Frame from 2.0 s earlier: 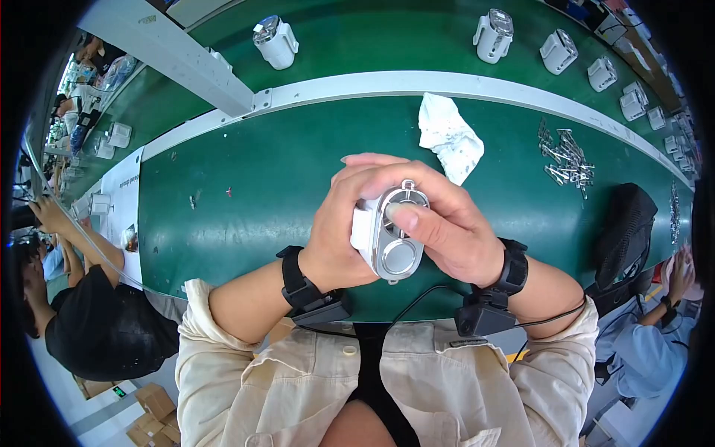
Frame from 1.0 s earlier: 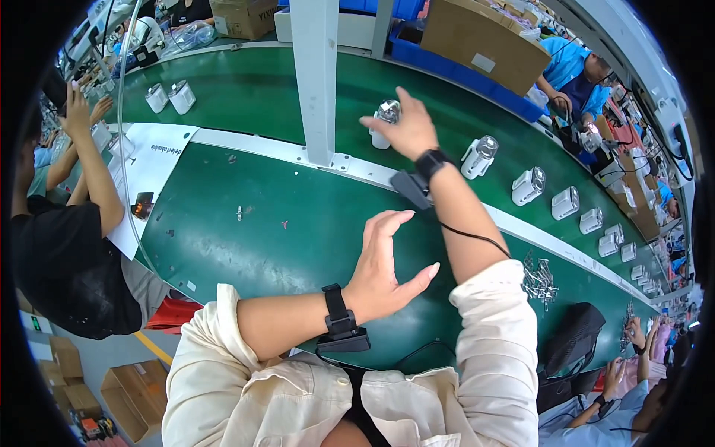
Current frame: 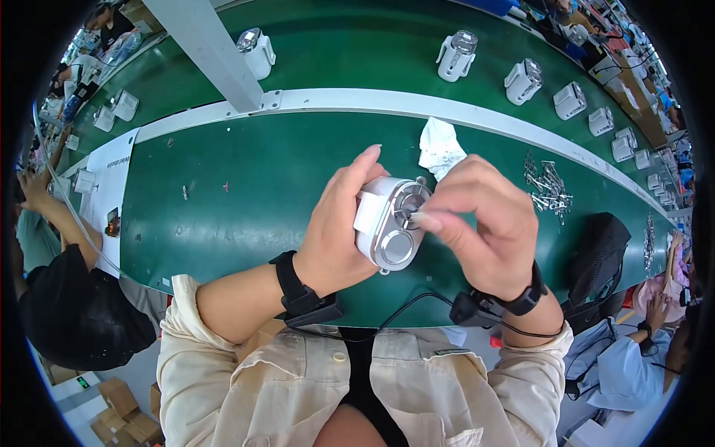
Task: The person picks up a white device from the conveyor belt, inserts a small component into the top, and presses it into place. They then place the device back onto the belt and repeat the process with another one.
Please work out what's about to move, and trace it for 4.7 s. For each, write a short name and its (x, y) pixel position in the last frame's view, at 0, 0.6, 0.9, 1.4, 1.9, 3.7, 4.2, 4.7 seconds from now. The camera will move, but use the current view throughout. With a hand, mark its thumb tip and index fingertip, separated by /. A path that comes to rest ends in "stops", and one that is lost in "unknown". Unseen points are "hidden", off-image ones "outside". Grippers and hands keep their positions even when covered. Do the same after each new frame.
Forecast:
white device with chrome top: (390, 222) (384, 205) (384, 213) (408, 226) (409, 219) (434, 53) stops
white device with chrome top: (256, 53) (256, 53) (256, 53) (256, 53) (256, 53) (348, 194) (385, 195) (381, 190)
left hand: (409, 236)/(378, 149) (391, 216)/(365, 147) (397, 230)/(365, 155) (409, 240)/(406, 160) (411, 240)/(390, 148) (391, 208)/(349, 116) (405, 218)/(368, 133) (400, 215)/(361, 135)
right hand: (419, 232)/(429, 216) (411, 211)/(414, 185) (417, 211)/(421, 143) (425, 227)/(387, 168) (422, 208)/(385, 179) (409, 210)/(340, 130) (411, 196)/(418, 179) (412, 182)/(414, 172)

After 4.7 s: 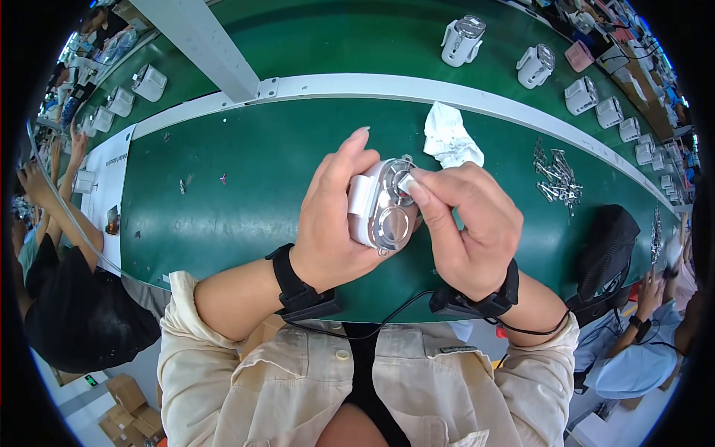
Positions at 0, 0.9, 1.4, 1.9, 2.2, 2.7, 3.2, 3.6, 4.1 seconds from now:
white device with chrome top: (382, 206) (411, 187) (414, 188) (426, 202) (420, 199) (443, 179) (451, 178) (435, 192) (437, 195)
left hand: (402, 218)/(360, 129) (402, 200)/(377, 135) (407, 218)/(367, 124) (406, 224)/(378, 142) (409, 223)/(383, 137) (406, 207)/(393, 140) (413, 209)/(403, 147) (413, 219)/(393, 142) (412, 228)/(395, 147)
right hand: (419, 187)/(421, 176) (422, 201)/(424, 172) (440, 180)/(426, 133) (416, 196)/(374, 157) (445, 189)/(440, 136) (437, 208)/(444, 183) (436, 213)/(442, 189) (452, 201)/(447, 174) (416, 206)/(383, 167)

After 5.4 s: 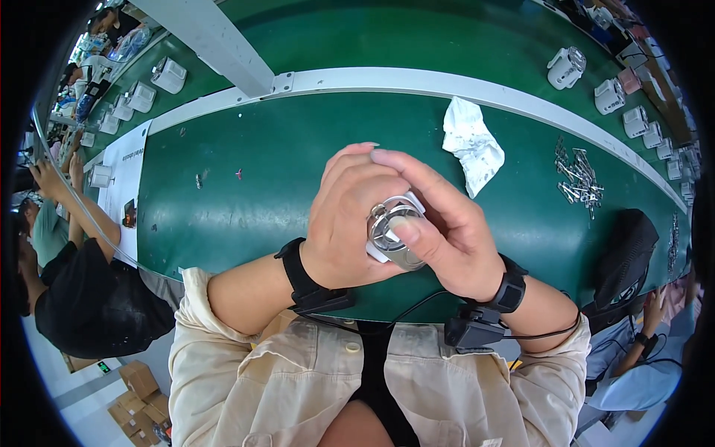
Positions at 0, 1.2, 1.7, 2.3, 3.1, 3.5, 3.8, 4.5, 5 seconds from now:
white device with chrome top: (397, 231) (397, 224) (395, 199) (458, 27) (495, 33) stops
white device with chrome top: (243, 32) (243, 32) (243, 32) (243, 32) (293, 17) (375, 219) (380, 196) (380, 196) (386, 194)
left hand: (428, 238)/(408, 183) (424, 237)/(410, 174) (428, 233)/(393, 143) (434, 213)/(354, 107) (398, 169)/(318, 102) (408, 273)/(389, 102) (402, 196)/(382, 129) (402, 199)/(370, 146) (413, 205)/(375, 145)
right hand: (402, 229)/(378, 157) (396, 223)/(377, 151) (401, 174)/(377, 135) (474, 3)/(474, 9) (313, 31)/outside (447, 232)/(385, 160) (424, 219)/(430, 190) (424, 185)/(428, 173) (423, 174)/(394, 146)

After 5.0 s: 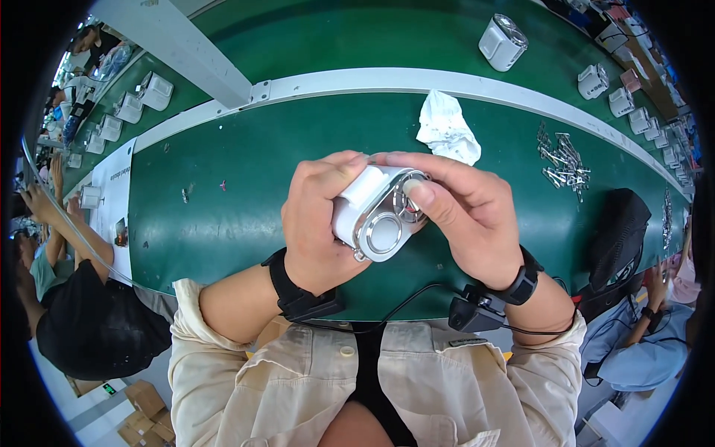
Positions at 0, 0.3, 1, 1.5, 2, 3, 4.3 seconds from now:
white device with chrome top: (380, 212) (381, 212) (379, 217) (377, 220) (376, 222) (391, 233) (453, 15)
left hand: (410, 219)/(366, 161) (399, 220)/(361, 161) (404, 214)/(360, 167) (400, 213)/(358, 167) (404, 223)/(355, 169) (422, 243)/(399, 177) (405, 187)/(333, 120)
right hand: (417, 188)/(386, 161) (424, 184)/(388, 160) (422, 185)/(372, 160) (419, 205)/(372, 167) (411, 217)/(374, 172) (390, 231)/(360, 179) outside

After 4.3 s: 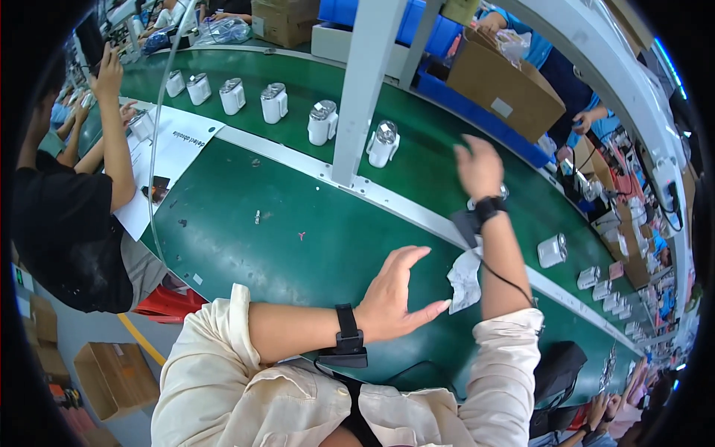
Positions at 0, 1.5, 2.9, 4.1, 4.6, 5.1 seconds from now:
white device with chrome top: (383, 143) (426, 312) (417, 308) (416, 323) (416, 327) (415, 313)
left hand: (441, 306)/(424, 248) (421, 324)/(433, 276) (418, 320)/(427, 273) (416, 344)/(436, 291) (420, 343)/(440, 294) (421, 334)/(436, 277)
right hand: (455, 148)/(467, 135) (451, 318)/(458, 306) (460, 297)/(450, 266) (442, 310)/(422, 269) (435, 321)/(426, 279) (436, 298)/(425, 262)

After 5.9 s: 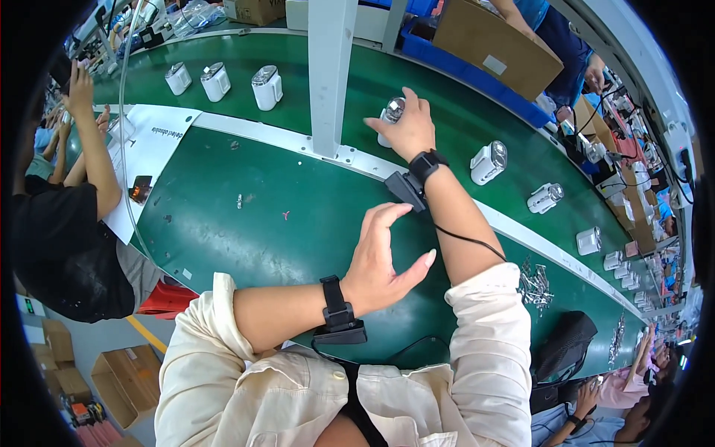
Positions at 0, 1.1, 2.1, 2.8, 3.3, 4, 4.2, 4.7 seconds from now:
white device with chrome top: (391, 121) (436, 286) (419, 277) (442, 287) (430, 291) stops
left hand: (428, 261)/(407, 206) (426, 296)/(436, 235) (416, 285)/(424, 230) (426, 315)/(444, 252) (419, 316)/(434, 263) (423, 320)/(434, 264) stops
right hand: (380, 119)/(410, 91) (453, 286)/(459, 281) (452, 270)/(449, 236) (466, 272)/(432, 227) (446, 276)/(411, 238) (459, 276)/(424, 242) (455, 280)/(425, 243) (450, 282)/(422, 246)

